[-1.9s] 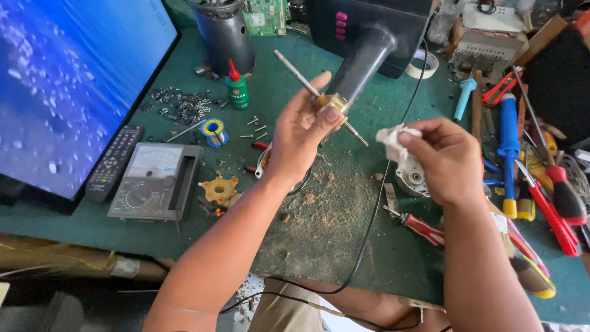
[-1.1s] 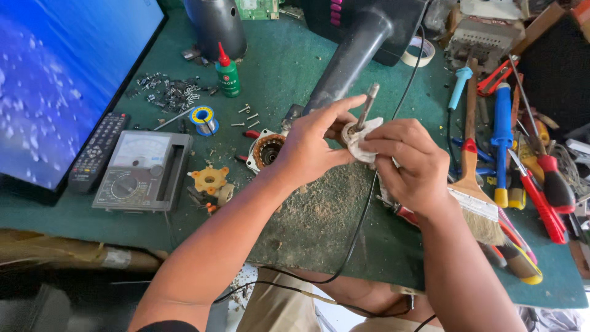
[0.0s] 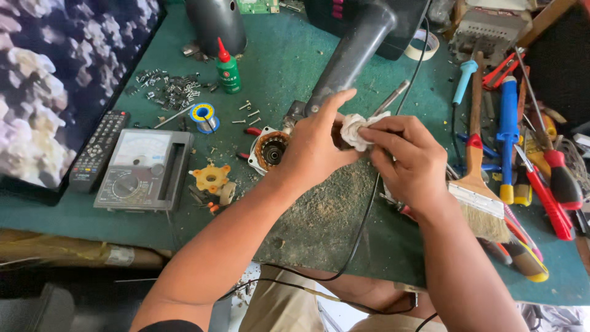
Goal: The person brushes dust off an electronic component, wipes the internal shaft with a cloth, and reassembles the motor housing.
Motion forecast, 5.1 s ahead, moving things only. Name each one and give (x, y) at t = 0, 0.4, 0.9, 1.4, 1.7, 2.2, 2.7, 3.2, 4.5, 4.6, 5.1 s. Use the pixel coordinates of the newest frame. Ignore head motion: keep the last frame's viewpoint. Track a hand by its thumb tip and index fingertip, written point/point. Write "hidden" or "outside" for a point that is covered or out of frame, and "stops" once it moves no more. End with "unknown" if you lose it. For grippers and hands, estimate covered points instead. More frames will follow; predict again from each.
motor rotor with metal shaft: (345, 134) (350, 138) (337, 118) (365, 129) (364, 128) (347, 105) (358, 113) (352, 118) (352, 125) (354, 127) (357, 139)
crumpled white cloth: (358, 130) (379, 117) (379, 122) (375, 126) (385, 120) (394, 123) (374, 132) (369, 135) (375, 131) (401, 115) (372, 126)
left hand: (369, 150)/(354, 91) (362, 153)/(356, 95) (357, 133)/(337, 79) (367, 135)/(365, 103) (356, 123)/(367, 111) (343, 104)/(350, 92) (366, 130)/(361, 95) (366, 140)/(358, 90) (373, 147)/(351, 102) (376, 150)/(352, 102) (377, 151)/(362, 120)
right hand: (378, 132)/(367, 129) (392, 127)/(379, 121) (385, 136)/(372, 135) (403, 125)/(389, 125) (407, 127)/(394, 120) (401, 127)/(399, 119) (374, 128)/(375, 124) (373, 135)/(370, 137) (390, 129)/(384, 123) (411, 121)/(403, 114) (396, 122)/(384, 122)

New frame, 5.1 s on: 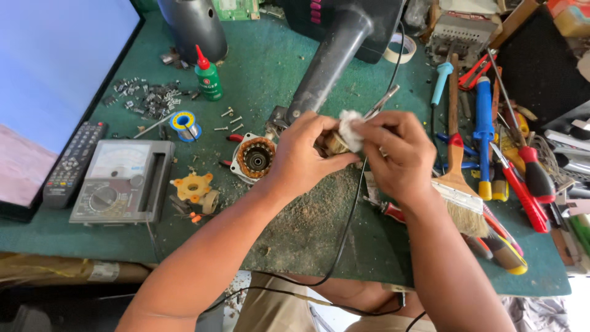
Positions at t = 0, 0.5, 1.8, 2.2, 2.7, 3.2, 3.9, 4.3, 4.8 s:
motor rotor with metal shaft: (337, 141) (346, 146) (323, 126) (313, 126) (327, 131) (337, 135) (311, 88) (291, 79) (296, 86)
crumpled white cloth: (351, 128) (406, 100) (345, 137) stops
small sandpaper piece: (371, 184) (371, 184) (371, 184) (386, 156) (394, 105) (397, 115) (408, 101) (382, 125) (392, 111)
left hand: (357, 153)/(341, 122) (362, 159)/(348, 132) (343, 129)/(327, 107) (340, 131)/(322, 103) (343, 138)/(335, 110) (349, 156)/(341, 111) (312, 100)/(310, 78) (291, 90)/(287, 65) (294, 98)/(293, 67)
right hand: (374, 124)/(363, 124) (419, 99)/(414, 93) (394, 189)/(400, 186) (384, 171)/(392, 161) (389, 105)/(397, 100) (393, 113)/(403, 114) (404, 104)/(397, 100) (381, 122)/(393, 130) (392, 114)/(396, 112)

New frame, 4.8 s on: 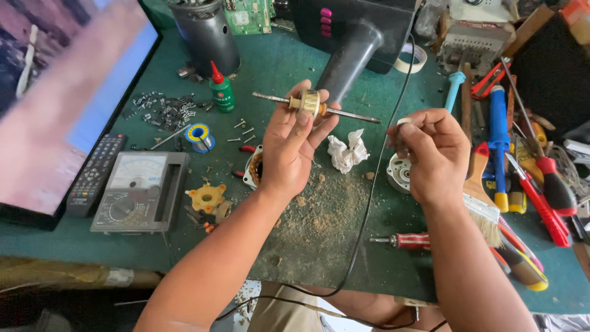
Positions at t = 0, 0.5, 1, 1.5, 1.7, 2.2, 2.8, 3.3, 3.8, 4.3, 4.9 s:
motor rotor with metal shaft: (309, 103) (342, 137) (342, 140) (342, 142) (341, 139) (338, 142) (343, 144) (343, 148) (346, 151) stops
small sandpaper piece: (403, 126) (391, 123) (392, 116) (409, 110) (394, 114) (392, 120) (411, 112) (404, 114) (402, 111) (394, 117) (400, 113)
left hand: (307, 114)/(306, 85) (347, 147)/(348, 117) (349, 149)/(352, 125) (360, 156)/(351, 120) (359, 153)/(349, 121) (343, 138)/(346, 129) (342, 140)/(350, 133) (358, 160)/(356, 135) (365, 170)/(358, 133) (370, 173)/(363, 134) (366, 172)/(359, 137)
right hand: (403, 129)/(407, 127) (388, 122)/(407, 108) (396, 119)/(403, 117) (409, 115)/(411, 107) (395, 119)/(401, 109) (395, 123)/(406, 107) (405, 119)/(411, 113) (402, 122)/(411, 113) (403, 120)/(413, 113) (399, 121)/(411, 108) (406, 118)/(410, 107)

